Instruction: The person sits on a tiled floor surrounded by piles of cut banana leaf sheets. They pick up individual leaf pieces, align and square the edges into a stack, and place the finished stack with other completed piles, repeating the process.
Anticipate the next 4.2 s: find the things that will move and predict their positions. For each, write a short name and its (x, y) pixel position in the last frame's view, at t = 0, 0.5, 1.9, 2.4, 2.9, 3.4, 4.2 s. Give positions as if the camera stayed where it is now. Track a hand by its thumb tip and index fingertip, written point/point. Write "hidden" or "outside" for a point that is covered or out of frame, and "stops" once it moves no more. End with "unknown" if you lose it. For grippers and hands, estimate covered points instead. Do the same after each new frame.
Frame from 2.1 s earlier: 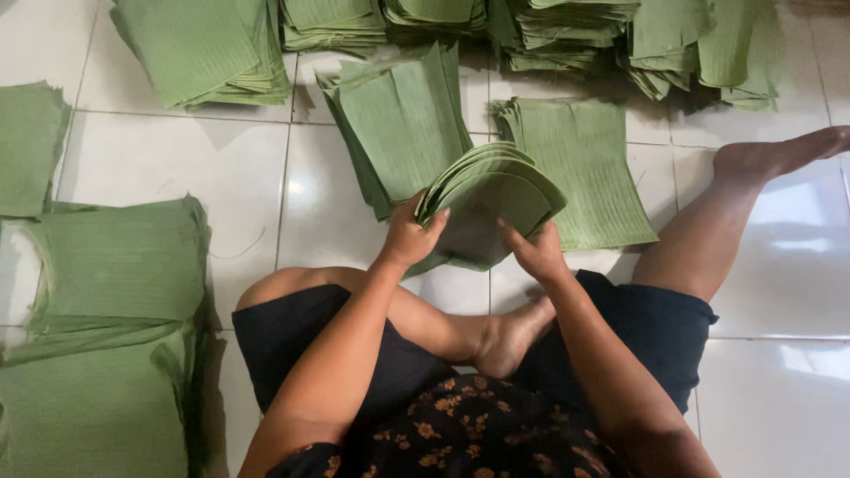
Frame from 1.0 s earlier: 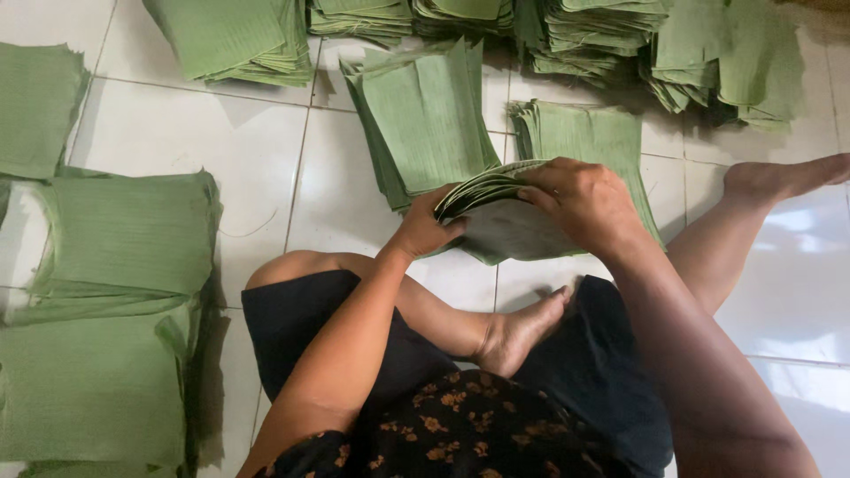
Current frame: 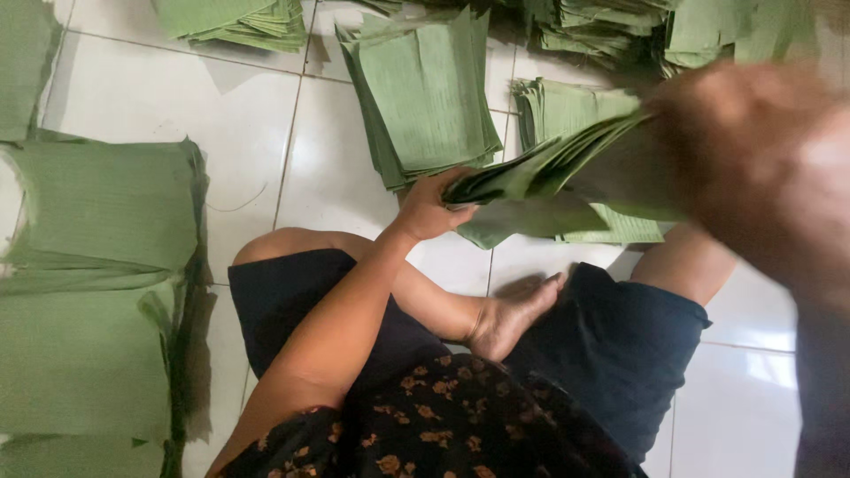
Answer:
bundle of banana leaf sheets: (525, 190) (524, 164) (227, 58) (231, 59) (238, 45) (290, 54) (524, 234)
large banana leaf sheets: (637, 166) (754, 109) (646, 182) (507, 23) (436, 81) stops
left hand: (473, 205)/(474, 174) (453, 178)/(463, 155) (177, 111)/(155, 90) (195, 113)/(173, 90) (209, 108)/(191, 82) (233, 115)/(220, 99) (486, 217)/(494, 188)
right hand: (676, 100)/(684, 83) (763, 74)/(776, 61) (663, 217)/(703, 178) (519, 104)/(532, 107) (471, 166)/(471, 158) (540, 223)/(571, 218) (574, 260)/(568, 240)

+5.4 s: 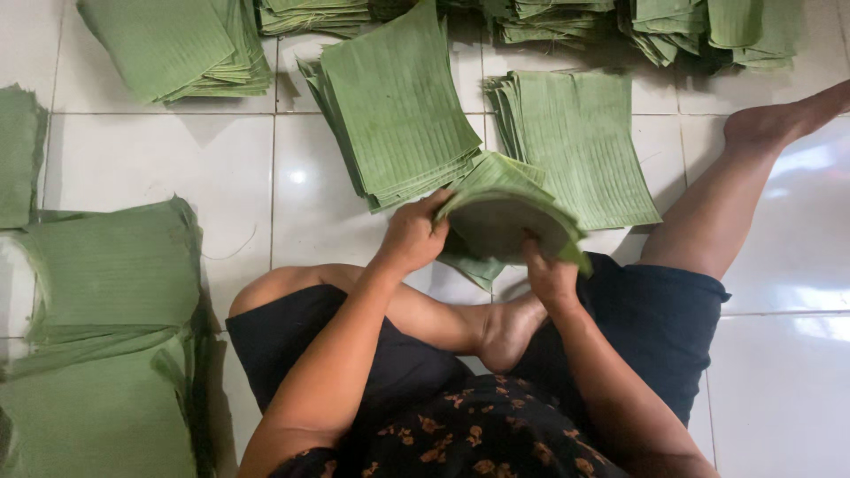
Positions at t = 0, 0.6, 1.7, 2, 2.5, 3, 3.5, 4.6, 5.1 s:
bundle of banana leaf sheets: (511, 223) (330, 130) outside outside outside outside outside outside (479, 233)
small banana leaf sheet: (481, 239) (481, 239) (390, 301) (357, 319) (343, 316) (315, 308) outside outside outside
left hand: (447, 217)/(453, 197) (286, 166)/(270, 135) (313, 386)/(317, 320) (299, 346)/(306, 319) (300, 345)/(304, 317) (261, 351)/(251, 332) outside (292, 366)/(287, 341) (436, 193)/(436, 174)
right hand: (524, 233)/(528, 224) (528, 237)/(537, 230) (429, 260)/(434, 237) (378, 258)/(387, 254) (343, 257)/(352, 250) (358, 252)/(359, 242) (453, 217)/(450, 216) (390, 313)/(391, 287) (501, 209)/(506, 191)

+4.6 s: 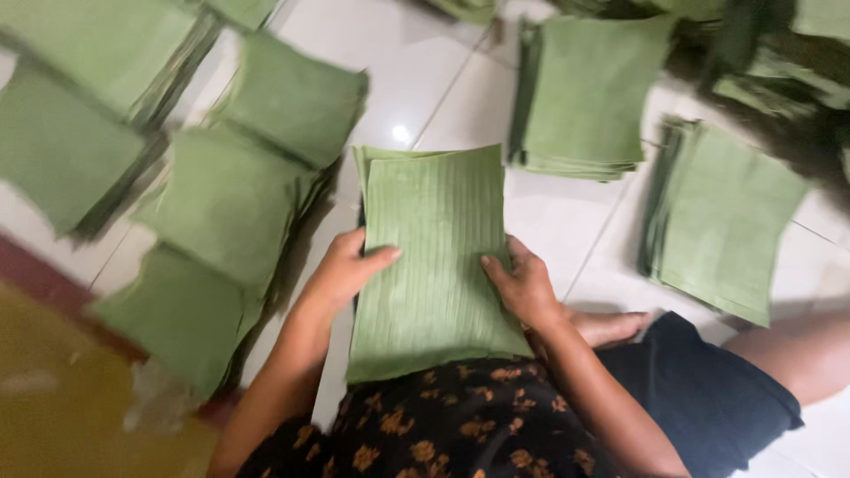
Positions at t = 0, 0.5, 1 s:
bundle of banana leaf sheets: (436, 263) (719, 180) (727, 159)
left hand: (396, 246)/(398, 227) (588, 180)/(597, 165) (587, 209)/(598, 194)
right hand: (490, 255)/(500, 236) (635, 226)/(648, 214) (680, 231)/(703, 195)

